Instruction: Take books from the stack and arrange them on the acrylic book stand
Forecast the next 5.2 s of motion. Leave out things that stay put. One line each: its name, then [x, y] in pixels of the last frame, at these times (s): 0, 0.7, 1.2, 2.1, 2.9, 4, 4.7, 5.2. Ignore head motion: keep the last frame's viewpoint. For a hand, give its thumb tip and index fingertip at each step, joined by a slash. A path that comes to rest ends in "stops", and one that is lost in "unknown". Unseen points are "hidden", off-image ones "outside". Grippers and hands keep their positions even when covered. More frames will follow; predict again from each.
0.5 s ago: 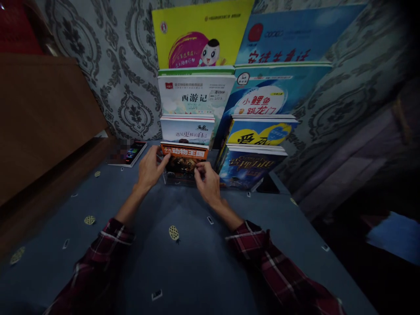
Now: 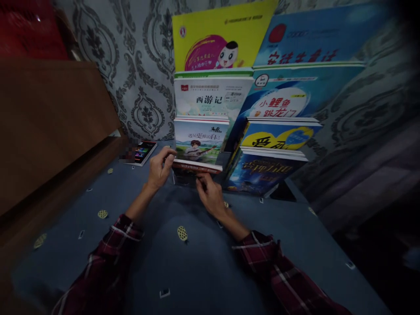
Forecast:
black book with colorful pictures and barcode: [139, 152] [134, 156] [131, 168] [171, 225] [170, 226] [174, 239] [180, 244] [181, 243]
left hand: [170, 153]/[176, 156] [145, 163]/[138, 158] [130, 179]/[134, 178] [139, 252]/[155, 249] [170, 226]/[177, 220] [159, 231]/[156, 228] [181, 216]/[186, 212] [197, 218]/[206, 210]
right hand: [197, 180]/[195, 177] [189, 192]/[183, 186] [189, 192]/[183, 190] [155, 235]/[148, 219] [182, 224]/[179, 207] [205, 224]/[198, 218] [207, 220]/[196, 214] [210, 218]/[199, 201]

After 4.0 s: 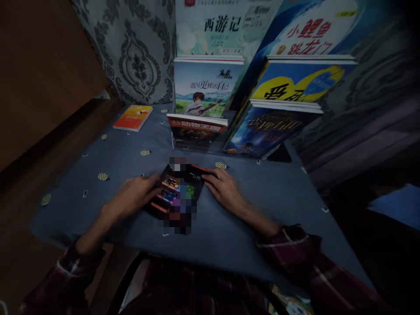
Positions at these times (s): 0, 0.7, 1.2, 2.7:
black book with colorful pictures and barcode: [176, 195] [182, 199] [183, 198] [164, 190]
left hand: [161, 189]/[159, 187] [182, 176]/[186, 173] [197, 177]/[206, 171] [190, 183]/[186, 182]
right hand: [205, 182]/[198, 178] [207, 179]/[197, 175] [209, 178]/[200, 162] [205, 184]/[192, 173]

